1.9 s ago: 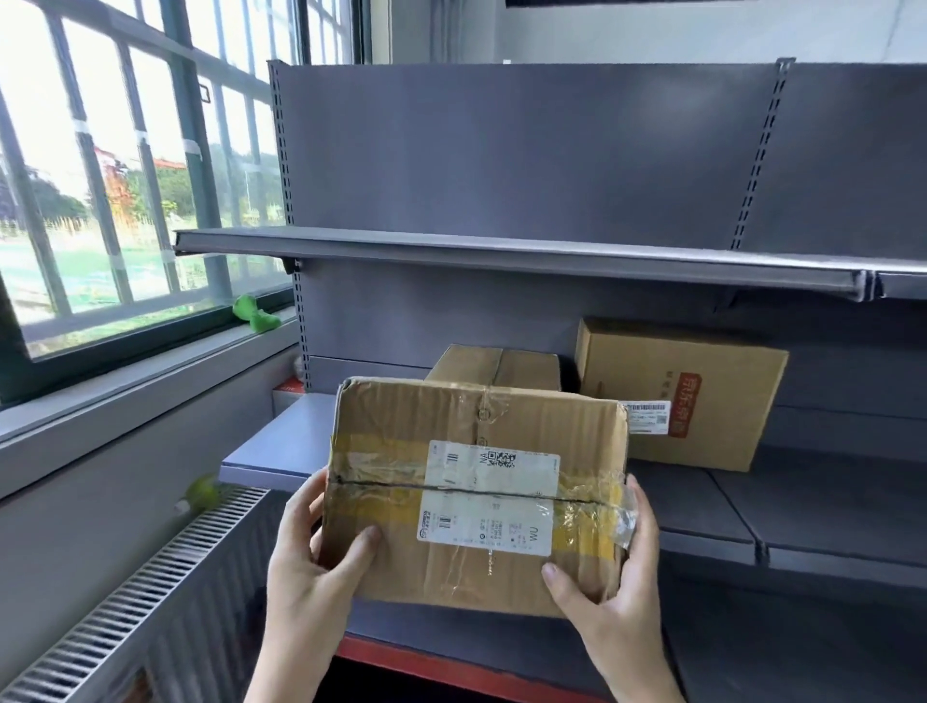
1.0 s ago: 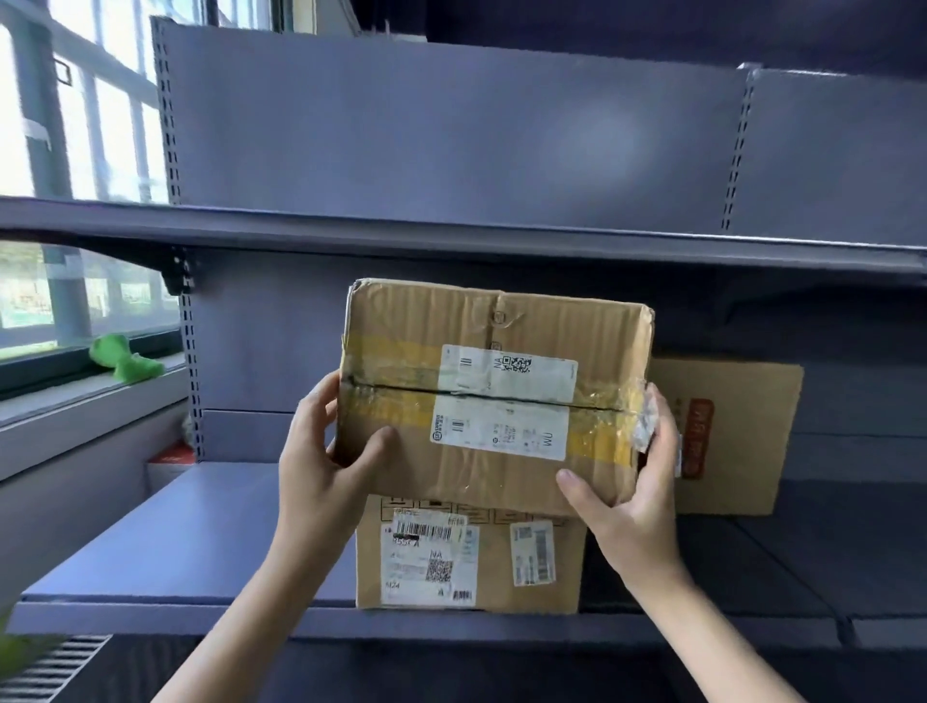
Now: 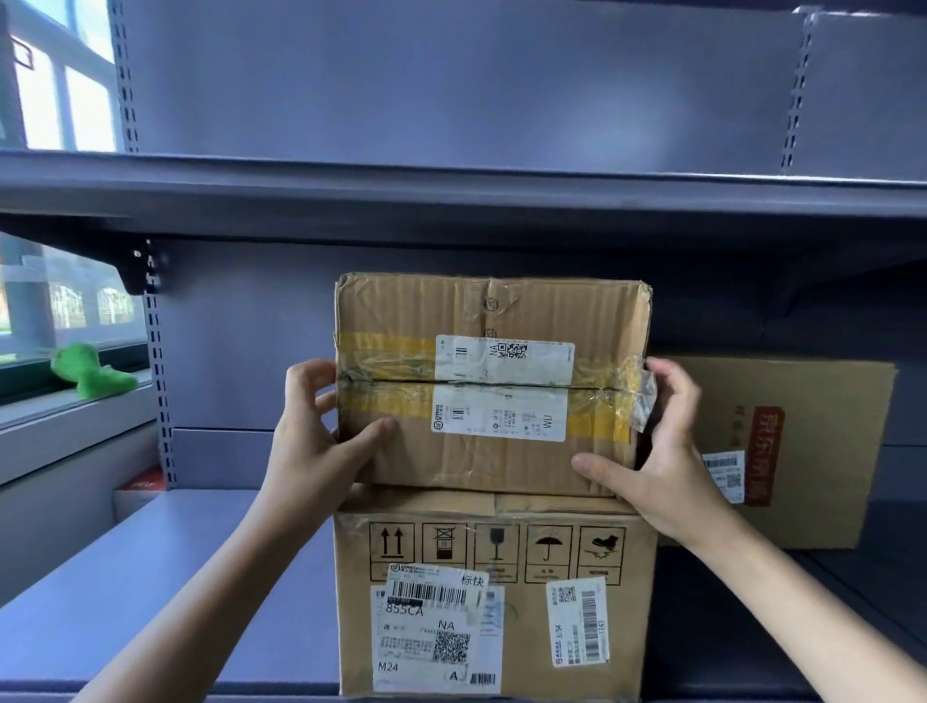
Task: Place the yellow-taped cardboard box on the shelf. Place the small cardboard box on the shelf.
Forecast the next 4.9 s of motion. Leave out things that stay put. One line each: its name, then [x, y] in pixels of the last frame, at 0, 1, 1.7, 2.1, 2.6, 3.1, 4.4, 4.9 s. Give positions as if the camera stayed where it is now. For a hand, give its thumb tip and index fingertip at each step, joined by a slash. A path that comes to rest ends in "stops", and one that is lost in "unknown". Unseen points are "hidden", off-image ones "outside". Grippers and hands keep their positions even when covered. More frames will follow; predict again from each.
yellow-taped cardboard box: [491, 384] [486, 352] stops
left hand: [395, 418]/[348, 377] [419, 377]/[387, 340] [425, 374]/[394, 335] [425, 379]/[398, 336] [394, 388]/[385, 360] [364, 524]/[374, 492] outside outside
right hand: [570, 466]/[632, 365] [548, 401]/[579, 340] [550, 392]/[578, 336] [550, 391]/[575, 335] [560, 399]/[580, 350] [717, 544]/[717, 478] outside outside

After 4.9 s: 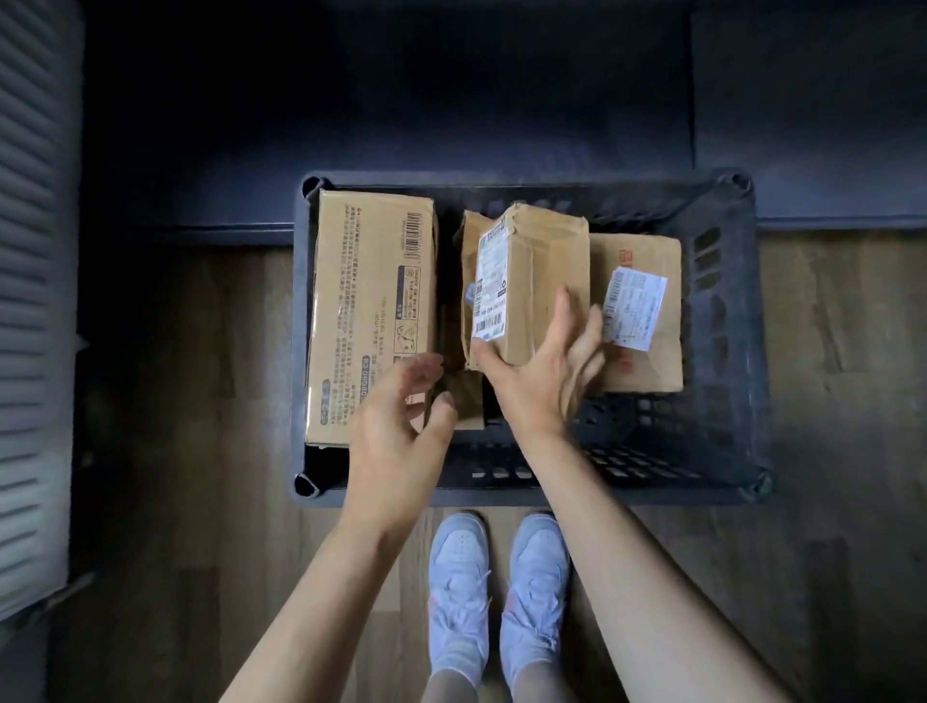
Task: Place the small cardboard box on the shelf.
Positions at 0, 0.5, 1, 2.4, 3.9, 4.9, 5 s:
small cardboard box with large white label: [530, 287] [589, 274] hidden hidden hidden hidden hidden
left hand: [443, 391]/[453, 357] [469, 358]/[487, 328] unknown
right hand: [476, 342]/[562, 286] [617, 335]/[635, 293] unknown

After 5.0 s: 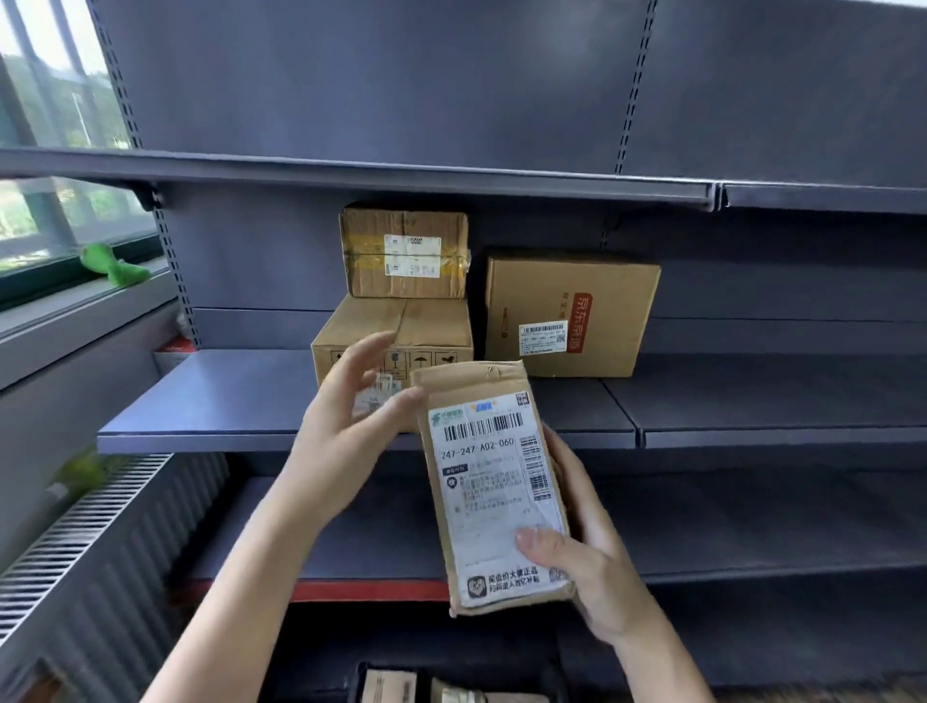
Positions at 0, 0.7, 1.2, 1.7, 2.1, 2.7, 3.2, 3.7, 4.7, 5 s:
small cardboard box with large white label: [492, 486] [583, 438] [667, 369] [600, 290] [571, 242] [548, 238] [542, 234] stops
left hand: [420, 394]/[407, 330] [542, 378]/[546, 349] [658, 347]/[606, 307] [573, 274]/[559, 248] [547, 227]/[547, 224] [525, 224]/[523, 222] [518, 226]/[506, 200] [517, 227]/[519, 209] [518, 244]/[521, 220] [532, 309]/[530, 284]
right hand: [511, 539]/[526, 428] [677, 438]/[672, 347] [714, 366]/[734, 317] [637, 282]/[654, 250] [592, 241]/[610, 218] [568, 234]/[578, 226] [563, 231]/[587, 199] [561, 228]/[577, 203] [572, 262]/[593, 230] [570, 316]/[587, 282]

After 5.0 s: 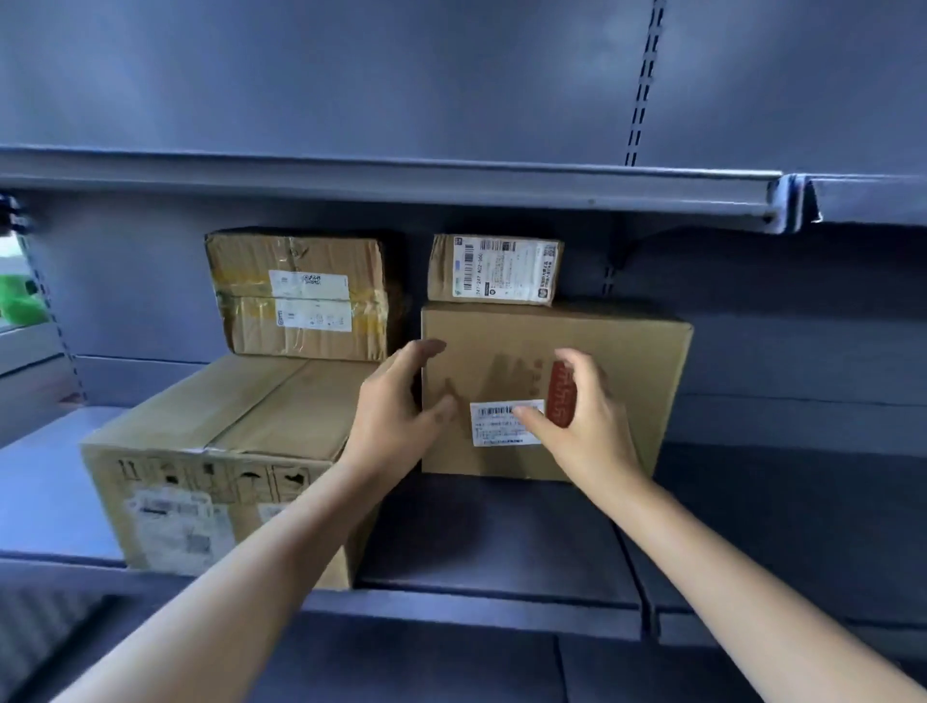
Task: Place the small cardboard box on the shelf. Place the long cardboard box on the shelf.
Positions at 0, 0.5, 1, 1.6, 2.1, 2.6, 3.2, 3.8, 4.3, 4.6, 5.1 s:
left hand: [445, 396]/[445, 351] outside/[305, 664] outside outside outside outside outside unknown
right hand: [515, 409]/[551, 350] outside/[499, 666] outside outside outside outside outside outside outside outside outside

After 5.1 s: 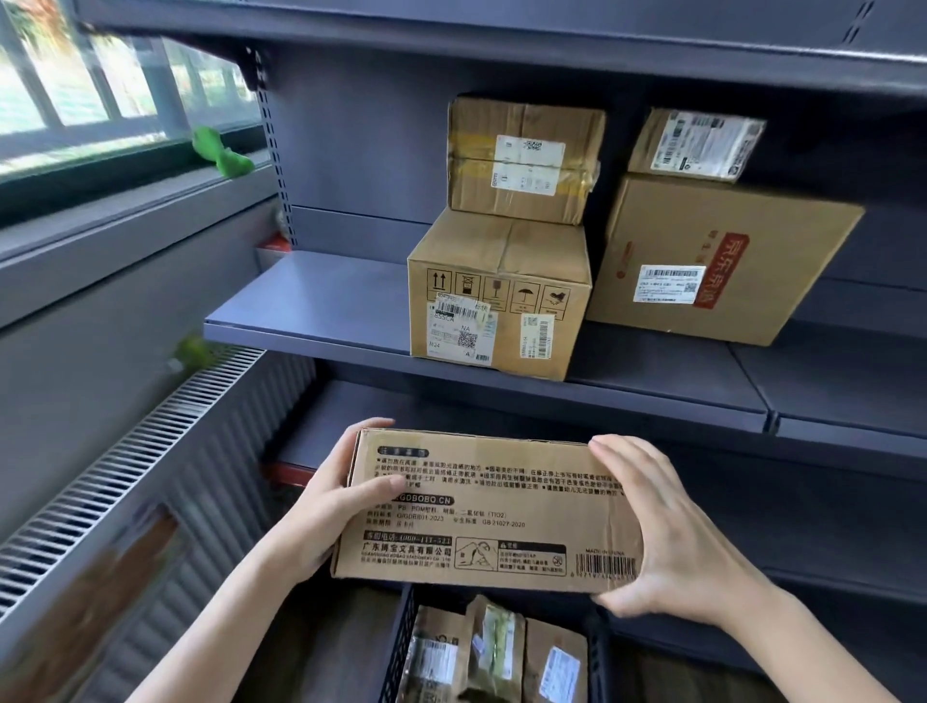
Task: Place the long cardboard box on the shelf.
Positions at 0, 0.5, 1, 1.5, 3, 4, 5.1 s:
long cardboard box with printed text: [488, 510] [476, 517] [483, 509] [519, 459] [583, 438] [534, 453] [581, 479]
left hand: [408, 488]/[400, 424] [392, 496]/[381, 444] [404, 498]/[384, 440] [441, 488]/[403, 425] [424, 471]/[422, 370] [355, 471]/[389, 417] [377, 482]/[411, 409]
right hand: [592, 602]/[583, 441] [575, 598]/[559, 450] [574, 583]/[563, 446] [604, 479]/[665, 371] [652, 562]/[737, 461] [775, 510]/[770, 395] [779, 441]/[785, 396]

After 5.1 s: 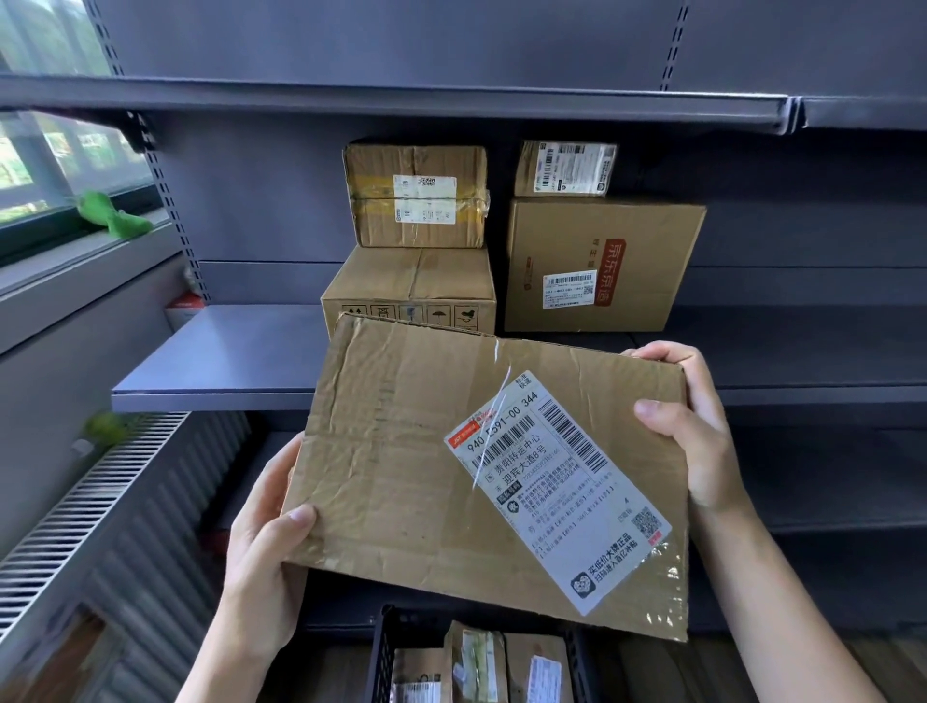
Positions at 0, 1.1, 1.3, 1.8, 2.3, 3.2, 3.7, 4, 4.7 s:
long cardboard box with printed text: [490, 471] [322, 287] [202, 272] [78, 319] [109, 369] [182, 341] [196, 341] [193, 336] [241, 309]
left hand: [302, 514]/[327, 438] [105, 376]/[106, 294] outside outside [13, 372]/[13, 339] [125, 353]/[107, 329] [139, 349]/[118, 325] [135, 318]/[100, 279] [194, 283]/[179, 260]
right hand: [636, 406]/[632, 368] [469, 204]/[462, 163] [347, 178]/[336, 133] [212, 245]/[201, 206] [197, 301]/[204, 264] [218, 312]/[237, 290] [242, 315]/[252, 292] [235, 312]/[252, 289] [279, 288]/[284, 267]

